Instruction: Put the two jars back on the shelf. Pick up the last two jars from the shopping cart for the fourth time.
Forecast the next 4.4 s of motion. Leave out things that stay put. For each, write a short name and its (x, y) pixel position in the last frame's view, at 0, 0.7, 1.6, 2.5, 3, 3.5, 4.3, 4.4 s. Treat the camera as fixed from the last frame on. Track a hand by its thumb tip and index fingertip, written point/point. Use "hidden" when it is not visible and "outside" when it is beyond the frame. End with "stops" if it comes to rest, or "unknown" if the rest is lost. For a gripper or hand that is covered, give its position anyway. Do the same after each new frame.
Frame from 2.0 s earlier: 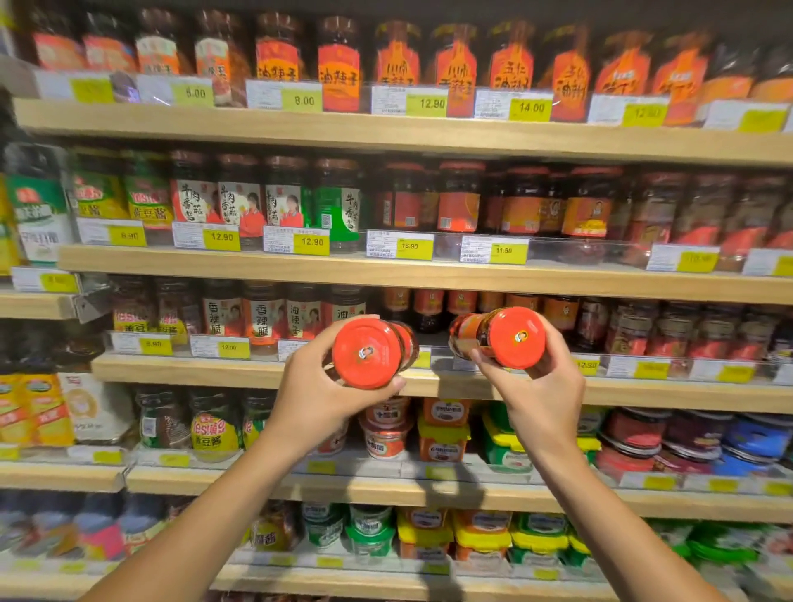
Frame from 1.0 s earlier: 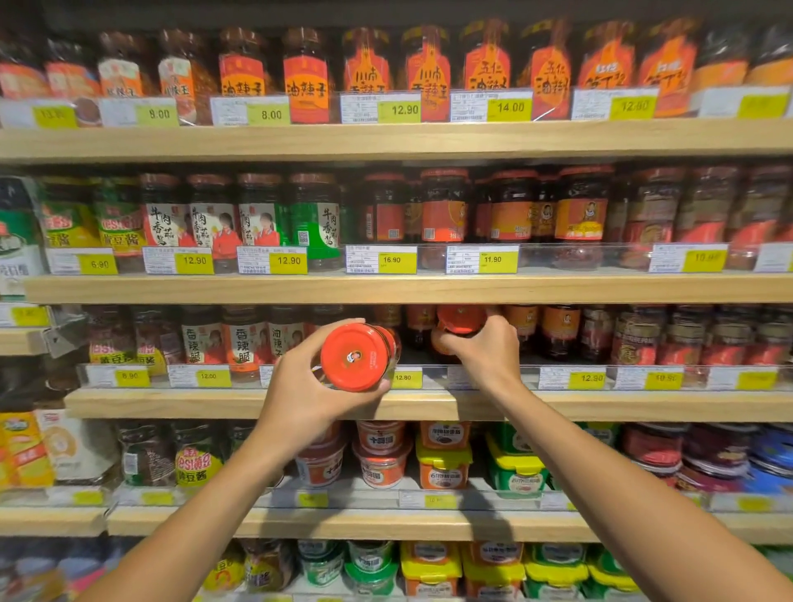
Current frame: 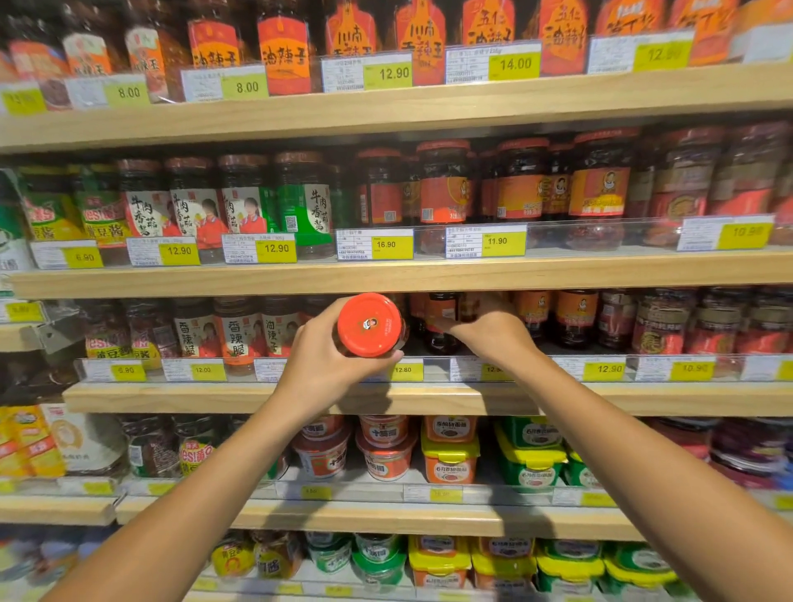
red-lidded chili sauce jar: (373, 325) (389, 326) (417, 334) (417, 334) (417, 334) hidden hidden hidden
red-lidded chili sauce jar: (471, 315) (531, 317) (533, 314) (533, 314) (533, 314) hidden hidden hidden
left hand: (402, 356)/(380, 308) (409, 323)/(370, 333) (401, 351)/(369, 330) (542, 529)/(550, 466) outside unknown
right hand: (446, 323)/(478, 350) (497, 328)/(531, 330) (504, 345)/(521, 311) (634, 540)/(658, 470) outside unknown

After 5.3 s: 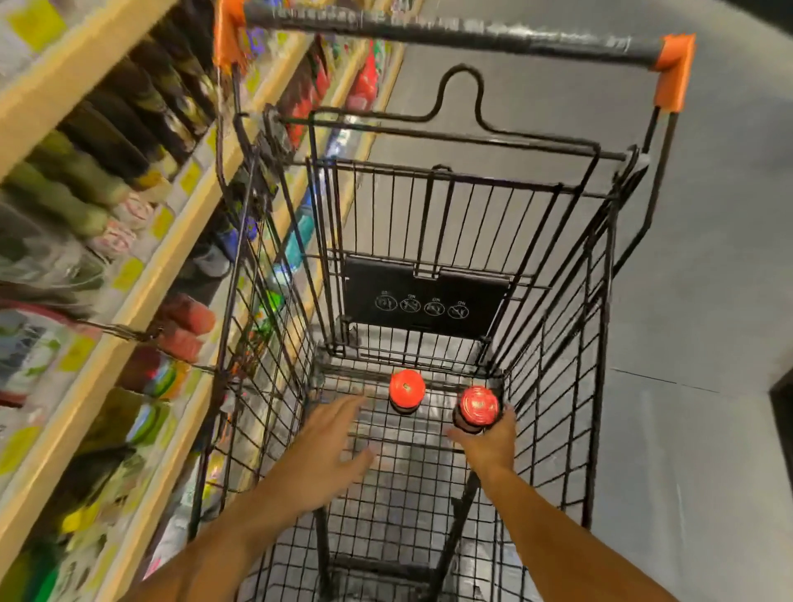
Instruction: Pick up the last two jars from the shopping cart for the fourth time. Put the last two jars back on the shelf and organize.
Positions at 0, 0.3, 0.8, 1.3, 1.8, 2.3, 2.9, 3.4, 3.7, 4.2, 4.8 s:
red-lidded chili sauce jar: (406, 392) (406, 392) (406, 392) (407, 391) (393, 402) (289, 417) hidden hidden hidden hidden hidden
red-lidded chili sauce jar: (476, 410) (478, 409) (476, 427) (461, 469) (456, 471) (445, 466) hidden hidden hidden hidden hidden
left hand: (378, 444)/(369, 389) (373, 453)/(363, 399) (388, 437)/(373, 384) (418, 425)/(412, 358) (401, 427)/(401, 380) (293, 481)/(285, 380) unknown
right hand: (438, 431)/(495, 408) (440, 422)/(491, 397) (446, 431)/(483, 413) (428, 484)/(465, 445) (418, 491)/(463, 445) (392, 527)/(452, 435) unknown

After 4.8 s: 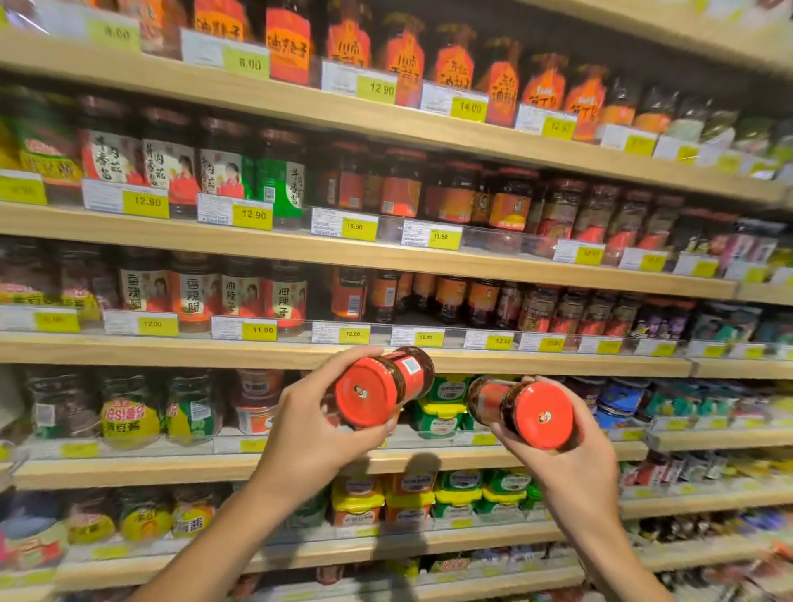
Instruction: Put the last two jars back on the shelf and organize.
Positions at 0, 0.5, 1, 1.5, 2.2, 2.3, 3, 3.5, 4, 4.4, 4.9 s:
red-lidded chili sauce jar: (383, 385) (427, 313) (437, 306) (430, 301) stops
red-lidded chili sauce jar: (523, 410) (542, 339) (543, 318) (530, 311) (521, 305) (518, 305) (500, 305) (464, 304) stops
left hand: (396, 430)/(384, 354) (438, 347)/(434, 286) (441, 333)/(441, 279) (453, 324)/(418, 282) (449, 282)/(410, 290) (451, 284)/(415, 290) (441, 310)/(413, 288) (421, 350)/(422, 315) (405, 359)/(410, 324) (379, 334)/(386, 300) (363, 219)/(365, 189)
right hand: (494, 440)/(529, 388) (517, 355)/(553, 319) (523, 331)/(555, 297) (511, 323)/(540, 293) (504, 313)/(537, 287) (501, 313)/(534, 288) (487, 298)/(504, 295) (457, 283)/(471, 282) (465, 306)/(492, 319) (480, 315)/(498, 284) (440, 222)/(450, 198)

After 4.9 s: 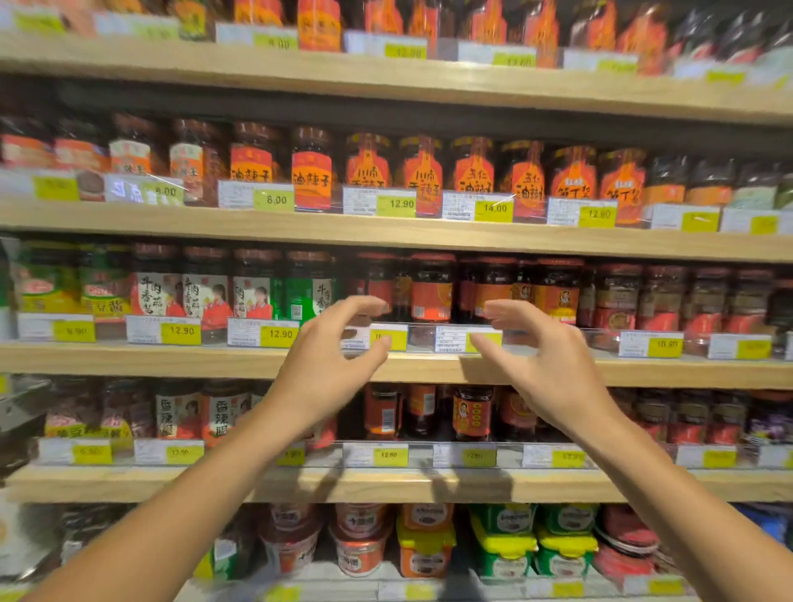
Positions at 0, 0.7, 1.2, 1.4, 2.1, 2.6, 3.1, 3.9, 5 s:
left hand: (387, 339)/(388, 306) (384, 293)/(364, 301) (382, 303)/(365, 292) (385, 302)/(368, 304) (380, 301)/(361, 303) (387, 300)/(356, 309) (502, 307)/(493, 281) (508, 304)/(476, 277) (500, 305)/(483, 302)
right hand: (475, 337)/(484, 306) (412, 304)/(443, 306) (417, 308)/(438, 301) (421, 307)/(441, 301) (414, 307)/(443, 298) (418, 307)/(449, 302) (562, 303)/(573, 287) (545, 305)/(570, 312) (544, 306)/(553, 303)

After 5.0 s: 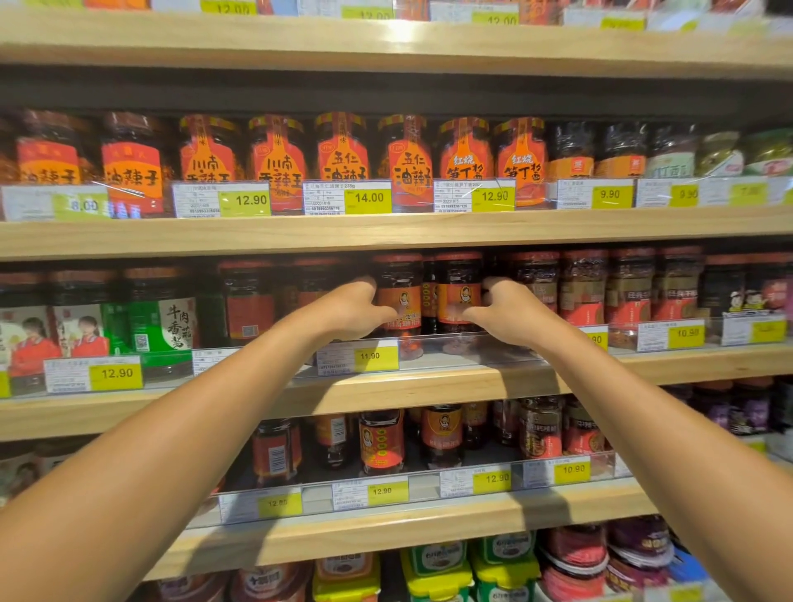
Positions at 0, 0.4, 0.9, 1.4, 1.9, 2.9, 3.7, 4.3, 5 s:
left hand: (400, 311)/(384, 308) (398, 309)/(385, 312) (370, 329)/(373, 296) (232, 499)/(242, 466) (269, 469)/(230, 477) (275, 460)/(237, 485) (265, 460)/(248, 475) (268, 487)/(262, 435) (426, 480)/(413, 427)
right hand: (452, 308)/(467, 302) (457, 308)/(476, 316) (468, 306)/(490, 271) (332, 469)/(330, 425) (288, 475)/(325, 449) (310, 434)/(334, 429) (334, 453)/(351, 449) (351, 490)/(364, 433) (435, 439)/(462, 452)

